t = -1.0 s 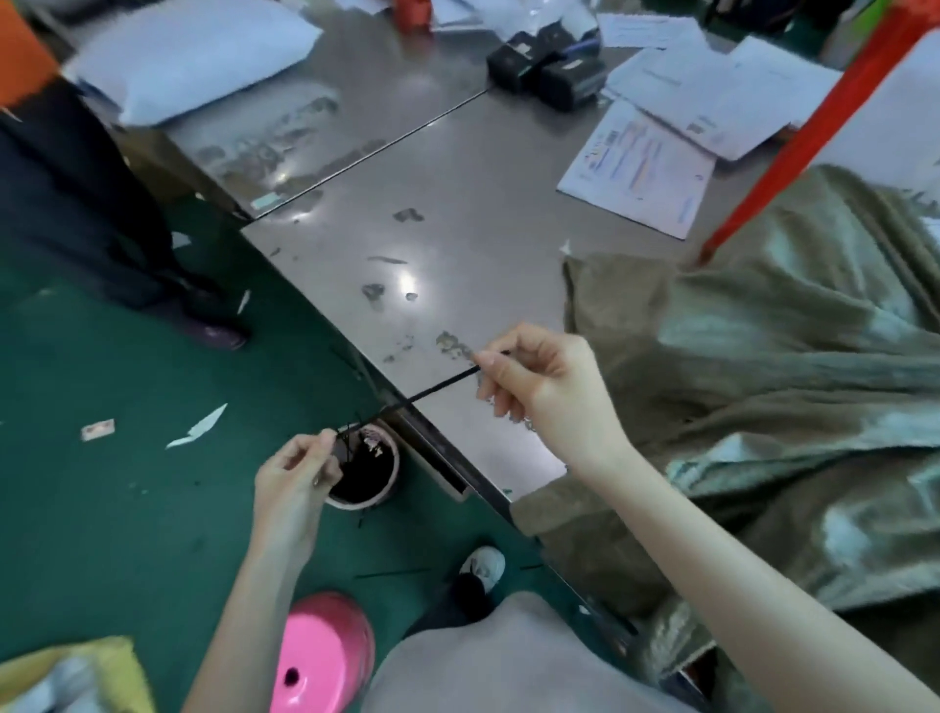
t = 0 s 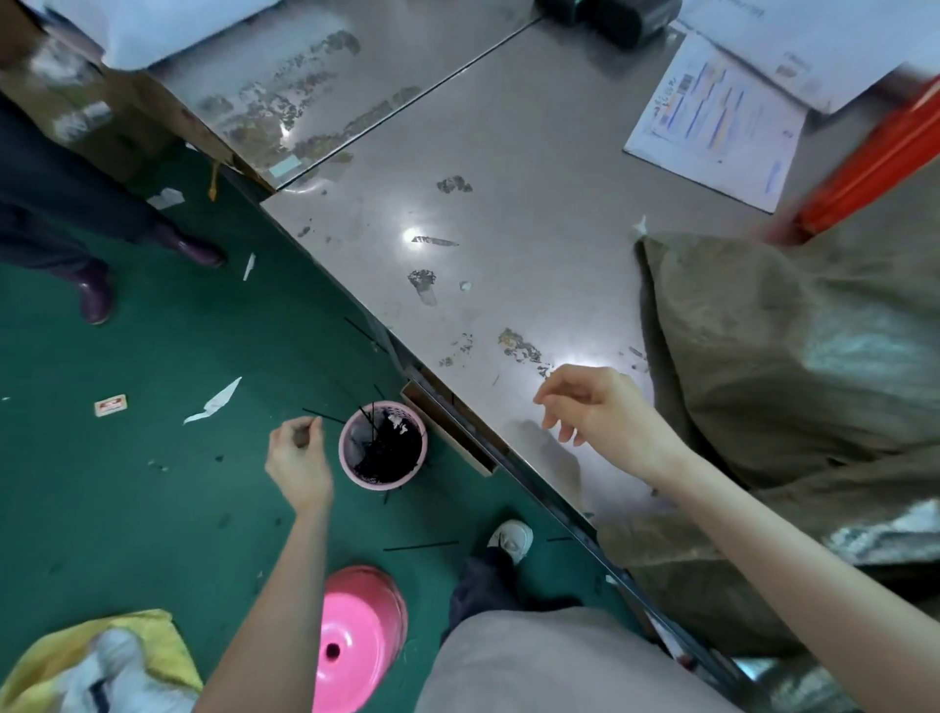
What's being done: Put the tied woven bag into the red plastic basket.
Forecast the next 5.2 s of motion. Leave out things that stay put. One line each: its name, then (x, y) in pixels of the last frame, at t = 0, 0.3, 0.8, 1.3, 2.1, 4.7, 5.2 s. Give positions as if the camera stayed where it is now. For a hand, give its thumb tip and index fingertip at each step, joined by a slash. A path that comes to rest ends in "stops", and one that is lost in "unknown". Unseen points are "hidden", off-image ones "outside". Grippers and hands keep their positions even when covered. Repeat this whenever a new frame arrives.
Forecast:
tied olive-green woven bag: (815, 404) (815, 404) (815, 404) (815, 404) outside hidden hidden
left hand: (316, 424)/(316, 427) (339, 419)/(345, 413) (507, 372)/(521, 363) outside outside unknown
right hand: (548, 397)/(538, 404) (545, 396)/(534, 403) (652, 392)/(639, 391) outside outside unknown

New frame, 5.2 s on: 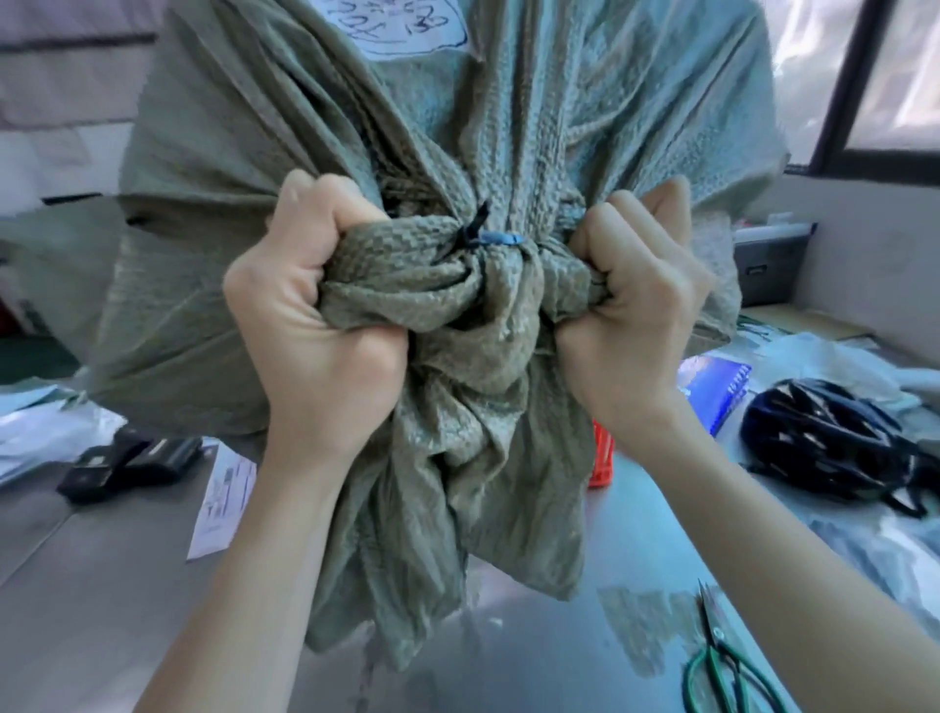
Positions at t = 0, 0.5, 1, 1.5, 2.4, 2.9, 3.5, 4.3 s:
tied olive-green woven bag: hidden (460, 168) (473, 225) (472, 283) (479, 367) (477, 365) (466, 342) (463, 328)

